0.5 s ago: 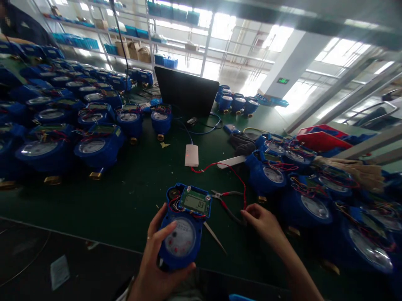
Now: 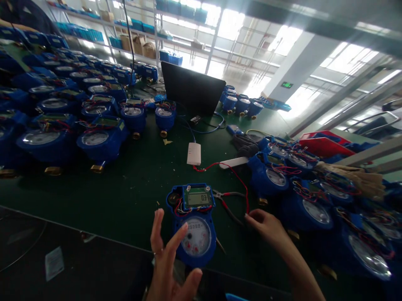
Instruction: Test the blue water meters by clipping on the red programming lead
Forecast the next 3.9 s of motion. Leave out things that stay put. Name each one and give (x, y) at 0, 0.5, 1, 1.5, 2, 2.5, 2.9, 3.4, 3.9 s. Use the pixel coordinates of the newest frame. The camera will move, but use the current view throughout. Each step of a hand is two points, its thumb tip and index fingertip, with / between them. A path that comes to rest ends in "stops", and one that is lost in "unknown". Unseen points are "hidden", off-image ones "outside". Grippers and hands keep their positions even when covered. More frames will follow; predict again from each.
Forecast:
red programming lead: (234, 171) (236, 155) (229, 166) stops
red-handled cutting pliers: (227, 201) (227, 201) (227, 201) (231, 202) (264, 185) (217, 189) (228, 183) (261, 217) (221, 264)
left hand: (191, 256)/(187, 227) (195, 212)/(180, 180) (160, 217)/(168, 214) (179, 216)/(186, 210) (177, 218)/(180, 216) (176, 212)/(180, 215) (173, 235)/(176, 242) (181, 244)/(182, 251) (185, 245)/(176, 250)
right hand: (244, 214)/(248, 218) (243, 194)/(239, 190) (239, 197)/(246, 184) (231, 215)/(228, 212) (259, 191)/(261, 211) (202, 207)/(214, 207) (203, 201)/(215, 203) (259, 227)/(255, 251) (224, 285)/(212, 286)

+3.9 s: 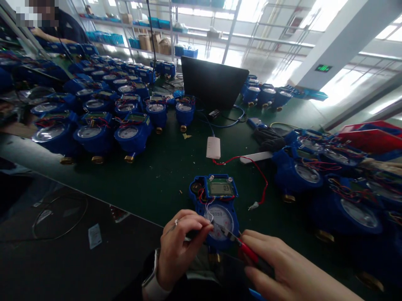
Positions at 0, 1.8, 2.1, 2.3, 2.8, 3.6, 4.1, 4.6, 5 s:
red programming lead: (254, 162) (244, 151) (236, 150) (238, 148) (235, 136) (228, 133) (224, 133) stops
red-handled cutting pliers: (245, 249) (257, 224) stops
left hand: (211, 227)/(204, 230) (224, 196)/(216, 175) stops
right hand: (249, 268)/(236, 267) (252, 192)/(258, 199) (264, 174)/(258, 176) (265, 172)/(258, 177) (242, 192)/(243, 190) (239, 193)/(243, 195) (236, 191)/(239, 192) (232, 189)/(239, 190) (233, 190)/(239, 192)

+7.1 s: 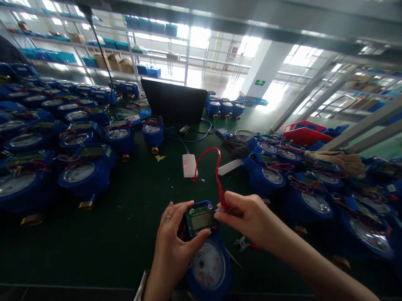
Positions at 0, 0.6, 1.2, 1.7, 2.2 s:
red programming lead: (218, 151) (217, 150) (217, 151) (218, 150) (230, 152)
right hand: (216, 215)/(224, 218) (215, 215)/(223, 217) (215, 215)/(222, 216) (215, 215)/(223, 216) (224, 206)/(224, 206)

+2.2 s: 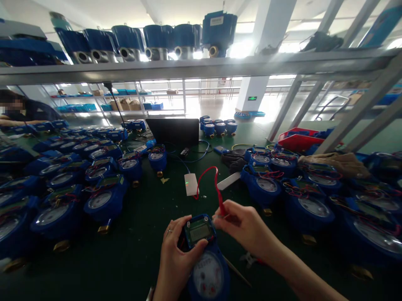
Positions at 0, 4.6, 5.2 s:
red programming lead: (216, 169) (230, 184) (230, 184)

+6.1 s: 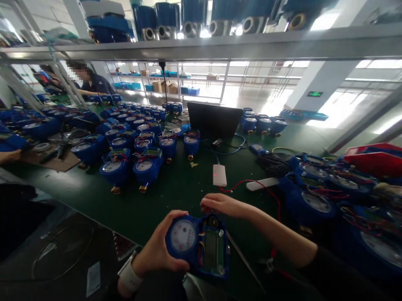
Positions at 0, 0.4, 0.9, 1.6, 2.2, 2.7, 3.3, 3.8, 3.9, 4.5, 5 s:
blue water meter: (197, 244) (214, 239) (223, 245) (224, 241) stops
red-handled cutting pliers: (276, 267) (276, 267) (276, 267) (276, 267) (276, 267) (278, 261) (303, 232) (293, 241) (291, 239) (255, 257) (246, 246)
left hand: (191, 268)/(185, 215) (208, 271)/(194, 227) (207, 249)/(202, 227) (211, 222)/(215, 224) (209, 235)/(214, 233) (207, 219)/(212, 220) (202, 216)/(209, 221) (209, 217)/(211, 217) (207, 216)/(210, 217) (212, 231)/(217, 232) (212, 234)/(211, 235)
right hand: (200, 203)/(203, 210) (242, 238)/(233, 213) (262, 230)/(254, 213) (228, 220)/(234, 198) (260, 231)/(257, 220) (297, 277)/(288, 271) (307, 233)/(284, 231) (299, 242)/(278, 243) (298, 243)/(276, 243) (250, 261)/(256, 282) (241, 254)/(256, 269)

